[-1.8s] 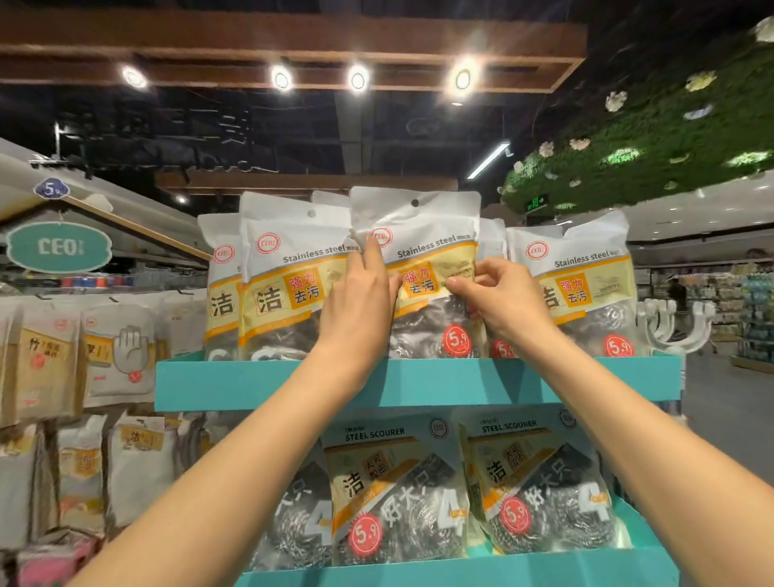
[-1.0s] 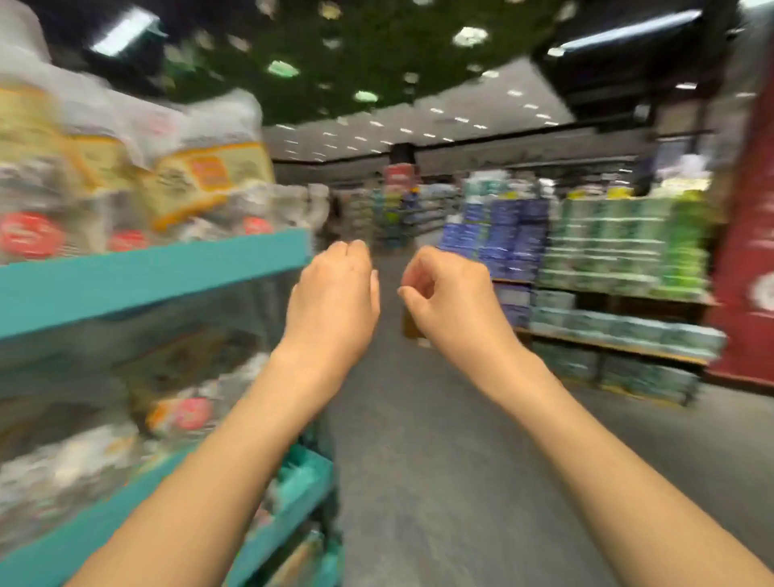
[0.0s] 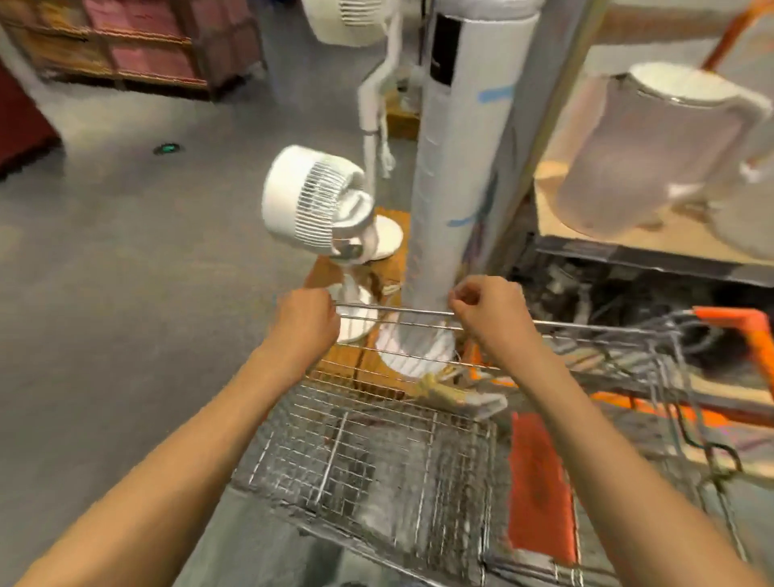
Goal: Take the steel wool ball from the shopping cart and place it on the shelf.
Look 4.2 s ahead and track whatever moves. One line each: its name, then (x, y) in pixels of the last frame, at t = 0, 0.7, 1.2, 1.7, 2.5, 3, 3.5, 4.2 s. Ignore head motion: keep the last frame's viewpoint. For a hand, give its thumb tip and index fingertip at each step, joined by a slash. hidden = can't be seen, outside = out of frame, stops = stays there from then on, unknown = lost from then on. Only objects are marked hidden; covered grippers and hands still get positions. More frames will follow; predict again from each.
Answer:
white and yellow steel wool pack: (457, 398) (457, 398) (455, 401) (461, 382) (96, 142) hidden hidden hidden
left hand: (330, 305)/(324, 310) (457, 390)/(461, 378) (438, 400)/(447, 386) (436, 386)/(439, 376) (99, 225)/(30, 166) unknown
right hand: (452, 297)/(447, 302) (495, 404)/(494, 382) (468, 408)/(465, 392) (483, 393)/(505, 365) (112, 163)/(103, 134) unknown

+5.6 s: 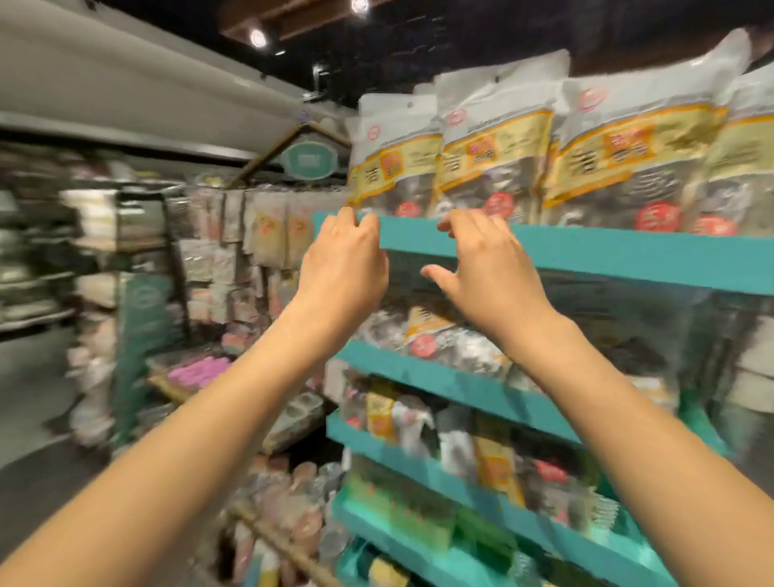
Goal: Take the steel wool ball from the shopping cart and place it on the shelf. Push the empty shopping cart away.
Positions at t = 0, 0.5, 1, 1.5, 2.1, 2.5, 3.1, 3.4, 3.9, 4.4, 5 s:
left hand: (377, 247)/(368, 230) outside unknown
right hand: (422, 265)/(441, 226) outside unknown

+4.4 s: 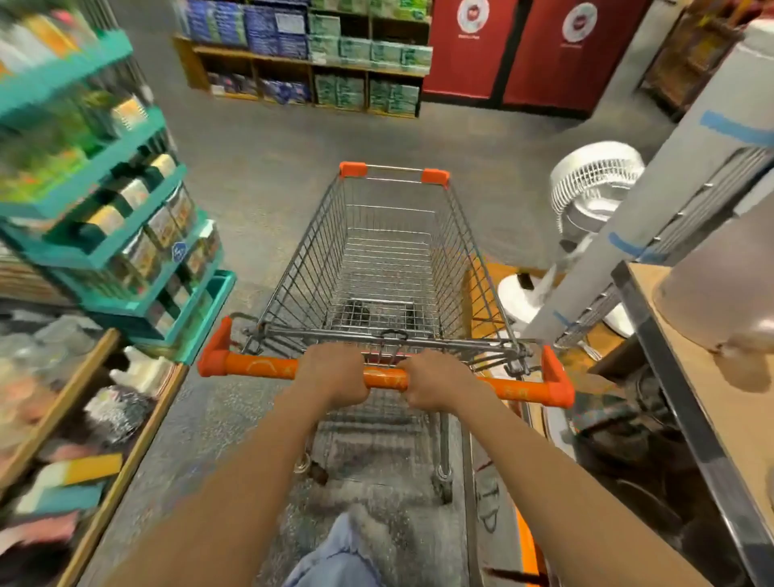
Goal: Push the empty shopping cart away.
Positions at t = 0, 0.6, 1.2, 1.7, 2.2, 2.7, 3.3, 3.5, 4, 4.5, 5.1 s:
wire shopping cart with orange handle: (385, 278) (371, 192) (380, 116) (379, 75) (386, 50) (394, 40) (440, 41) (447, 44) (458, 52) (448, 56) (418, 76)
left hand: (363, 380)/(352, 376) (372, 271)/(362, 271) (382, 172)/(376, 175) (388, 119)/(383, 122) (397, 90)/(393, 92) (412, 75)/(406, 80) (468, 74)/(468, 77) (477, 76)/(478, 78) (481, 78)/(484, 81) (465, 77)/(469, 80) (426, 93)/(429, 95)
right hand: (406, 385)/(405, 383) (405, 271)/(409, 268) (422, 171)/(427, 172) (418, 116)/(422, 117) (422, 88)/(425, 88) (428, 70)/(429, 70) (468, 65)/(467, 65) (472, 66)/(470, 68) (466, 67)/(464, 69) (444, 69)/(441, 72) (397, 88)/(393, 89)

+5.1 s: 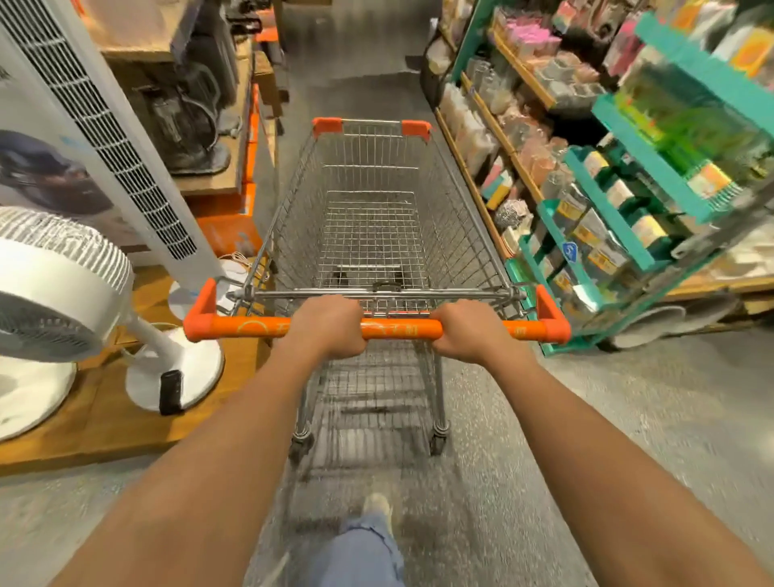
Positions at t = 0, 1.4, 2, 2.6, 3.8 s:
wire shopping cart with orange handle: (373, 230) outside outside outside outside
left hand: (359, 335)/(349, 335) (398, 35)/(395, 39) outside outside outside
right hand: (433, 337)/(442, 340) (430, 37)/(433, 38) outside outside outside

